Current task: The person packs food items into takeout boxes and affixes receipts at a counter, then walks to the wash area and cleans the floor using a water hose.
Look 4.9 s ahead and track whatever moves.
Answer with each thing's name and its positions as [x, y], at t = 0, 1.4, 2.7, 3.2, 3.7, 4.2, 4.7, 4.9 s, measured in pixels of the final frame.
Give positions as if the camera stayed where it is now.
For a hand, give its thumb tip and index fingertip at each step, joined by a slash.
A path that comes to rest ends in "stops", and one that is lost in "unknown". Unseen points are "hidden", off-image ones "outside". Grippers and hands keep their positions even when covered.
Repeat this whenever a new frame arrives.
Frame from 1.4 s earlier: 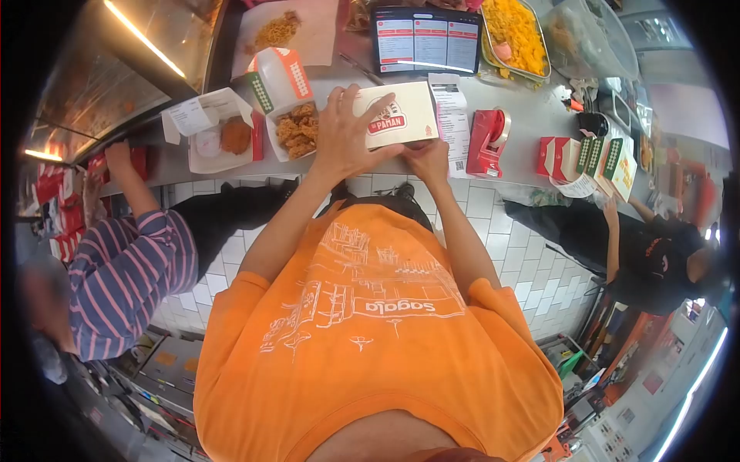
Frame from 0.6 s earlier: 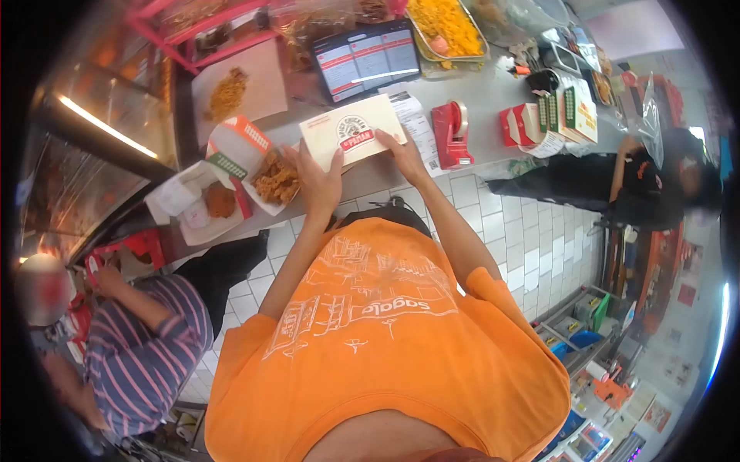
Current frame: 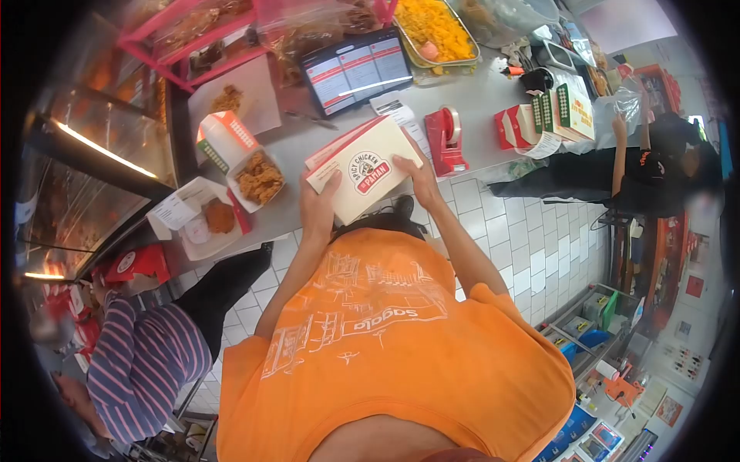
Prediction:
stack of cream and red Paman boxes: [363, 169] [469, 88] stops
small 'joy in every bite' chicken box: [245, 165] [240, 169] [270, 176] [281, 164] [302, 175] [322, 170] [335, 162] [330, 167]
strip of clear tape: hidden hidden hidden hidden hidden hidden [460, 187] [395, 214]
left hand: [336, 172]/[324, 163] [262, 209]/[269, 210] [278, 173]/[281, 180] [291, 169]/[293, 173] [298, 179]/[297, 183] [333, 191]/[321, 153] [353, 180]/[335, 150] [346, 180]/[331, 156]
right hand: [399, 157]/[401, 136] [278, 164]/[278, 158] [332, 156]/[319, 150] [330, 148]/[336, 163] [330, 195]/[306, 145] [457, 155]/[468, 152] [459, 181]/[456, 187] [403, 199]/[404, 208]

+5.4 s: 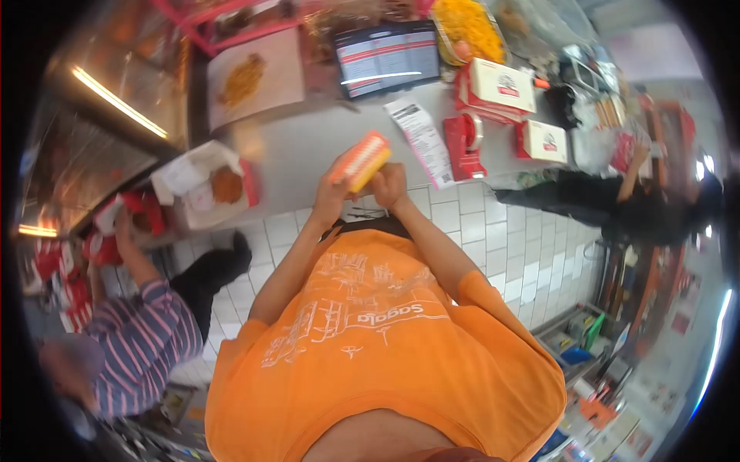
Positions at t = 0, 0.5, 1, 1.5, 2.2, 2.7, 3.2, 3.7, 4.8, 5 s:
small 'joy in every bite' chicken box: [362, 163] [513, 86] [508, 82] [508, 82] [515, 85] [538, 74] [512, 85] [533, 78] stops
closed cream and red Paman box: [542, 141] [546, 141] [559, 138] [555, 138] [555, 138] [555, 138] [555, 138] hidden hidden hidden
pink-edged paper receipt: [421, 141] [421, 141] [421, 141] [423, 146] [541, 96] [507, 116] [520, 112] stops
white paper receipt: [182, 174] [182, 174] [182, 174] [182, 174] [182, 174] [182, 174] [182, 174] [182, 174] [427, 136] [428, 134]
left hand: [351, 176]/[361, 154] [503, 102]/[525, 81] [435, 87]/[418, 80] [414, 140]/[408, 141] [516, 104]/[532, 76] [534, 94]/[549, 67] [518, 79]/[484, 71] [396, 147]/[393, 141] [432, 144]/[418, 114] [432, 142]/[425, 116]
right hand: [366, 171]/[364, 168] [526, 152]/[546, 134] [549, 145]/[566, 135] [500, 147]/[498, 139] [554, 101]/[545, 102] [529, 107]/[535, 104] [531, 100]/[533, 99] [550, 96]/[542, 90] [457, 160]/[493, 147] [460, 167]/[495, 141]

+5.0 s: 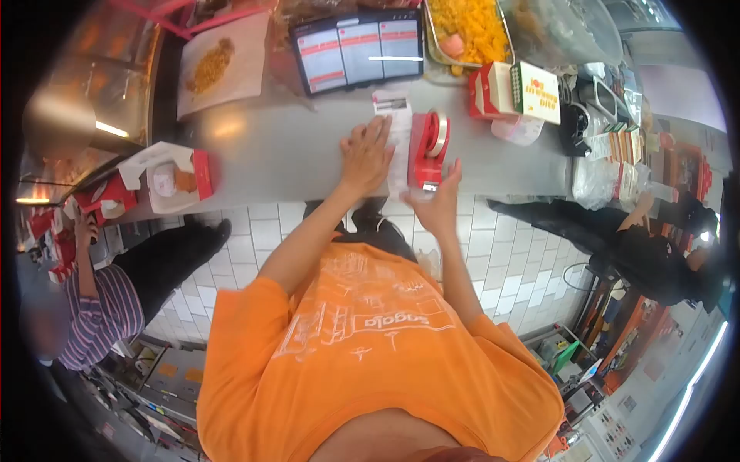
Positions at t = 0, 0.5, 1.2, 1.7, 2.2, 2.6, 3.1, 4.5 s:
cream Paman box with rice and chicken: [171, 178] [171, 178] [171, 178] [171, 178] [173, 170] [188, 165] [238, 164] [281, 145]
pink plastic scoop: [452, 45] [453, 39] [452, 49] [455, 42] [223, 194] [227, 145] [446, 27] [446, 27]
portion of yellow scrambled egg: hidden hidden hidden [452, 38] [211, 201] [206, 181] [261, 182] [295, 168]
left hand: [393, 151]/[388, 120] [439, 59]/[446, 68] [448, 55]/[452, 62] [340, 129]/[345, 134] [153, 190]/[150, 179] [166, 195]/[165, 188] [213, 181]/[216, 178] [243, 164]/[243, 153]
right hand: [416, 186]/[465, 161] [454, 39]/[467, 43] [461, 55]/[459, 51] [462, 34]/[474, 47] [208, 218]/[211, 224] [198, 193]/[198, 188] [541, 14]/[541, 11] [288, 146]/[286, 127]

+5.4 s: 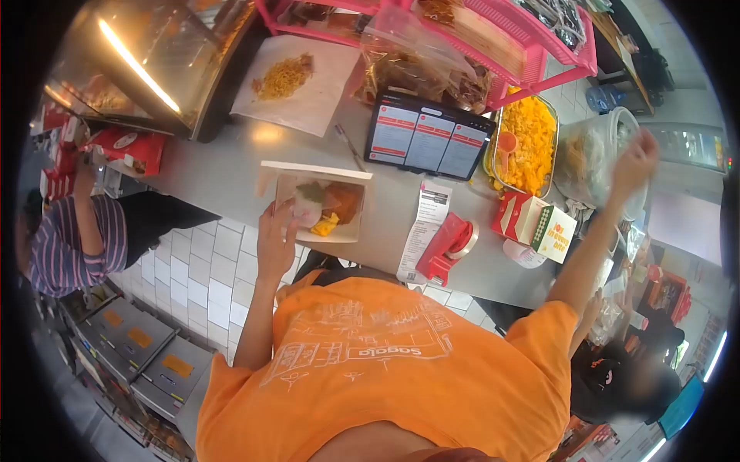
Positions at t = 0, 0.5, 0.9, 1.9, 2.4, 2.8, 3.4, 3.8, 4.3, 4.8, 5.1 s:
cream Paman box with rice and chicken: [317, 203] [321, 203] [321, 200] [322, 212] [331, 210] [337, 209] [340, 198] [332, 198] [332, 198] [351, 211] [351, 212]
left hand: [296, 222]/[291, 203] [291, 222]/[287, 202] [271, 225]/[268, 214] [271, 229]/[279, 200] [309, 238]/[324, 217] [328, 245]/[334, 216] [313, 233]/[329, 204] [393, 272]/[415, 249] [392, 262]/[409, 230] [345, 252]/[345, 216] [347, 246]/[347, 216]
right hand: [627, 138]/[636, 130] [400, 73]/[399, 71] [429, 82]/[431, 72] [353, 230]/[350, 207] [349, 243]/[332, 217] [400, 270]/[410, 263] [355, 243]/[372, 230] [402, 258]/[410, 251] [403, 267]/[411, 258] [451, 288]/[444, 281] [409, 282]/[403, 282]

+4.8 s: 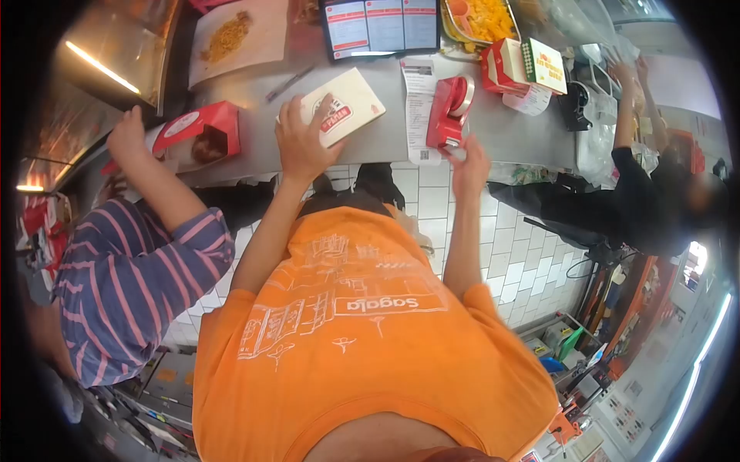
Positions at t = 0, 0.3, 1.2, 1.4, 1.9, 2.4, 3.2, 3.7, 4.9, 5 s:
cream Paman box with rice and chicken: [338, 110] [338, 107] [384, 126] [497, 158] [531, 126] stops
white paper receipt: [420, 110] [420, 110] [420, 110] [420, 110] [381, 120] [542, 138] [550, 128] stops
long white paper receipt: [154, 144] [154, 144] [154, 144] [154, 144] [154, 144] [154, 144] [154, 144] [196, 177] [413, 96] [414, 99]
left hand: [347, 141]/[332, 98] [346, 132]/[333, 96] [373, 164]/[361, 105] [438, 114]/[419, 91] [361, 115]/[352, 116] [533, 154]/[535, 113] [244, 173]/[241, 173] [171, 159]/[160, 142] [418, 127]/[414, 88] [414, 127]/[409, 86]
right hand: [472, 137]/[461, 135] [427, 153]/[421, 160] [390, 150]/[411, 132] [517, 172]/[523, 162] [532, 154]/[541, 168] [551, 132]/[564, 122] [539, 160]/[536, 150] [393, 145]/[401, 137] [439, 130]/[473, 120] [444, 128]/[475, 119]

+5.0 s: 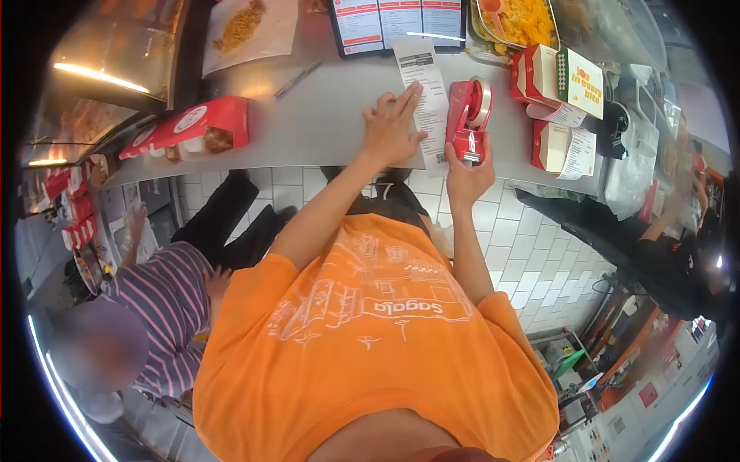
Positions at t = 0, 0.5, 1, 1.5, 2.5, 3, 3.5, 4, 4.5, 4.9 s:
red takeout box with round logo: [208, 127] [208, 127] [205, 127] [285, 126] [323, 114] stops
red takeout box with round logo: [148, 142] [148, 142] [149, 144] [199, 134] [231, 122] stops
bunch of orange-brown sauce packets: hidden hidden hidden hidden hidden outside [314, 179] [342, 128] hidden hidden
left hand: [423, 137]/[420, 92] [239, 160]/[238, 159] [180, 152]/[179, 153] [242, 153]/[230, 150] [267, 196]/[268, 192] [242, 201]/[243, 197] [300, 190]/[308, 170] [244, 127]/[244, 122] [331, 184]/[319, 164] [492, 39]/[487, 41]
right hand: [452, 144]/[490, 136] [374, 171]/[382, 156] [237, 138]/[250, 113] [330, 137]/[339, 121] outside outside [326, 167]/[338, 167] [361, 123]/[362, 126] [514, 10]/[521, 14] [497, 19]/[499, 14]

